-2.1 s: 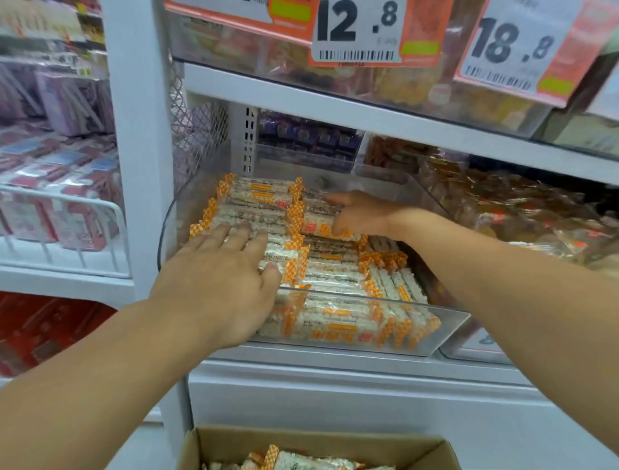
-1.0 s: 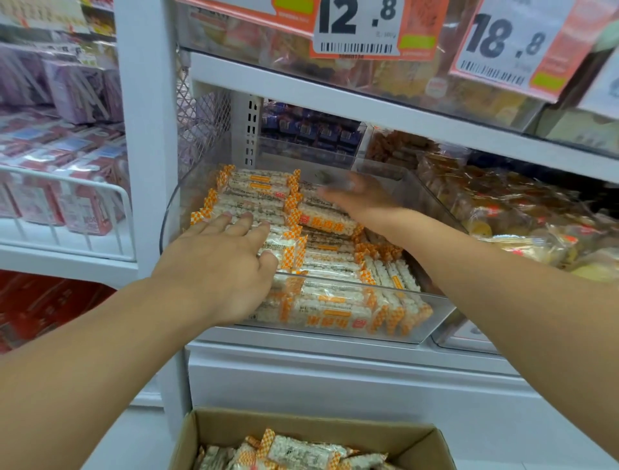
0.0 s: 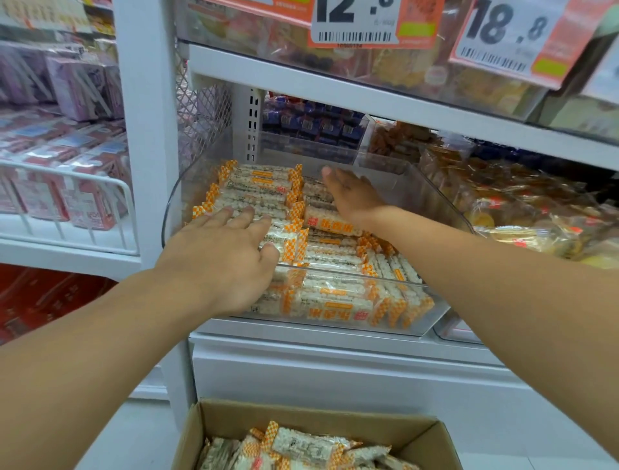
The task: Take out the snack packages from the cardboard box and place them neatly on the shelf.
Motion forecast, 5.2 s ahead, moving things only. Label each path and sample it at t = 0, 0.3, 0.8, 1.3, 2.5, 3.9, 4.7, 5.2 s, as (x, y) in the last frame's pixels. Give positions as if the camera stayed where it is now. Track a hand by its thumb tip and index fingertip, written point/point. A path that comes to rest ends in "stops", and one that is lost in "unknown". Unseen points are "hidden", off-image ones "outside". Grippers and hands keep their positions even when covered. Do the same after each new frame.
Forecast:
bunch of orange-and-white snack packages: hidden hidden hidden hidden outside (335, 239) stops
left hand: (271, 236)/(270, 204) (271, 235)/(270, 204) (272, 235)/(271, 205) outside outside (284, 238)/(267, 218) (282, 240)/(271, 211) (282, 241)/(274, 210)
right hand: (324, 164)/(333, 165) (360, 151)/(354, 172) (346, 233)/(340, 172) outside outside (338, 251)/(358, 197) (355, 171)/(360, 189) (376, 157)/(365, 190)

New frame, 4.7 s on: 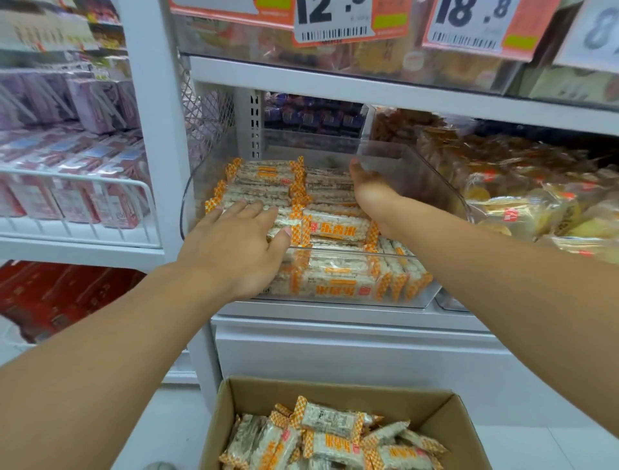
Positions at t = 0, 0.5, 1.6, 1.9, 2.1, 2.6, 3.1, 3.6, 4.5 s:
bunch of orange-and-white snack packages: hidden hidden outside outside outside outside outside outside (426, 327)
left hand: (286, 225)/(275, 200) (287, 226)/(278, 200) outside outside (272, 453)/outside outside outside outside (403, 280)/(427, 321)
right hand: (353, 158)/(360, 175) (371, 143)/(364, 175) outside outside outside (419, 469)/outside outside (359, 446)/(363, 462) (443, 273)/(448, 270)

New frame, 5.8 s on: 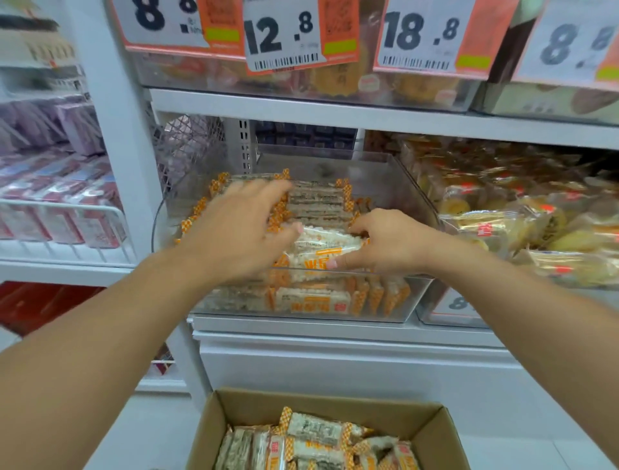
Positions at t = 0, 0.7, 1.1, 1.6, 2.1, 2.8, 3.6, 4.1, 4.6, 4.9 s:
bunch of orange-and-white snack packages: (321, 249) (309, 249) (307, 250) (316, 251) (316, 251) hidden hidden hidden hidden hidden
orange-and-white snack package: hidden hidden hidden hidden hidden hidden (352, 336) (284, 166) (315, 190) (322, 193)
orange-and-white snack package: hidden hidden hidden hidden hidden hidden (400, 364) (351, 220) (322, 249) (335, 245)
orange-and-white snack package: hidden hidden hidden hidden hidden hidden hidden (302, 191) (322, 215) (332, 217)
left hand: (302, 221)/(289, 180) (263, 241)/(268, 214) (295, 250)/(269, 218) (287, 237)/(271, 220) outside outside (400, 402)/(390, 343) (301, 197)/(292, 198) (317, 206)/(305, 212) (325, 213)/(317, 213)
right hand: (323, 266)/(352, 236) (317, 264)/(303, 222) (310, 267)/(307, 230) (329, 235)/(342, 239) outside outside (413, 387)/(385, 327) (366, 217)/(368, 201) (336, 235)/(354, 174) (351, 235)/(366, 201)

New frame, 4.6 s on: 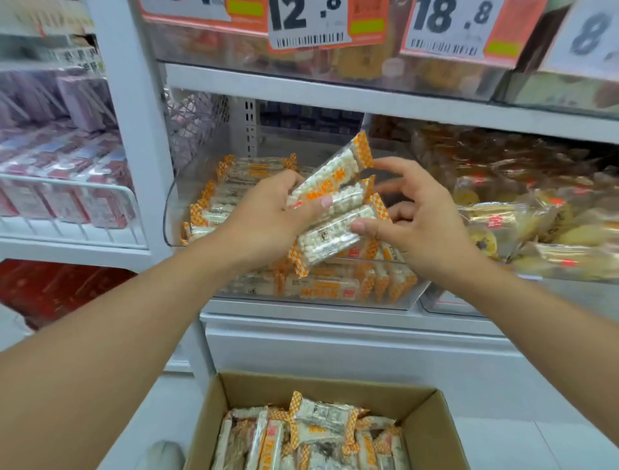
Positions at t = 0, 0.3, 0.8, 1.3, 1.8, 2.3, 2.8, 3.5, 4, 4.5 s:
orange-and-white snack package: (329, 176) (335, 180) (320, 175) (333, 192) (344, 208) (315, 203) (322, 199) (318, 205) (323, 224) (303, 431)
orange-and-white snack package: (336, 235) (348, 232) (370, 206) (357, 242) (382, 237) (366, 249) (335, 254) (324, 264) stops
orange-and-white snack package: (339, 202) (348, 204) (323, 232) (328, 231) (333, 230) (338, 229) (338, 229) (338, 229) hidden hidden
left hand: (331, 192)/(317, 198) (339, 200)/(329, 200) (315, 216)/(316, 201) (328, 228)/(329, 209) (332, 234)/(323, 213) (304, 226)/(293, 215) (311, 223)/(293, 219) (313, 220)/(292, 228) (315, 234)/(300, 222) (282, 459)/(286, 439)
right hand: (349, 222)/(370, 161) (365, 223)/(379, 189) (391, 203)/(417, 182) (381, 234)/(395, 211) (407, 233)/(399, 219) (393, 247)/(381, 230) (367, 220)/(380, 239) (345, 185)/(340, 199) (345, 163)/(343, 193) (356, 457)/(365, 442)

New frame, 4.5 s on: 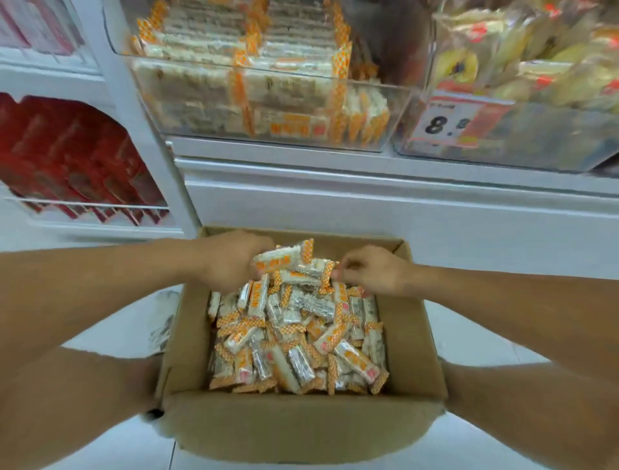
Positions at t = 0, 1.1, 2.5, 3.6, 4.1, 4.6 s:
orange-and-white snack package: (280, 258) (247, 237) (304, 72) (294, 61) (329, 39) hidden
bunch of orange-and-white snack packages: hidden (322, 258) (350, 72) (337, 41) (355, 28) outside
left hand: (262, 274)/(266, 264) (258, 235)/(259, 241) (385, 64)/(367, 79) (373, 31)/(380, 45) outside/(362, 30) outside
right hand: (326, 278)/(336, 273) (298, 259)/(301, 266) (372, 1)/(347, 37) (332, 95)/(350, 4) (331, 65)/outside outside

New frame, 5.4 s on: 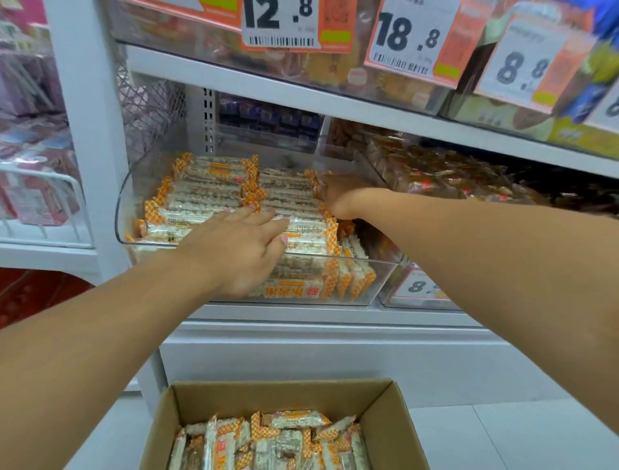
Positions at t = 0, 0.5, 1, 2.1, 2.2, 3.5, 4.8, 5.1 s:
bunch of orange-and-white snack packages: (324, 189) (334, 190) (332, 191) (332, 193) (337, 202) hidden hidden hidden
left hand: (284, 233)/(290, 211) (283, 232)/(290, 210) (284, 232)/(289, 211) (284, 233)/(290, 210) (284, 233)/(290, 210) outside outside outside
right hand: (327, 189)/(322, 173) (341, 208)/(340, 189) (353, 195)/(348, 195) (299, 178)/(312, 181) (295, 174)/(312, 173) outside (327, 469)/(337, 447) outside

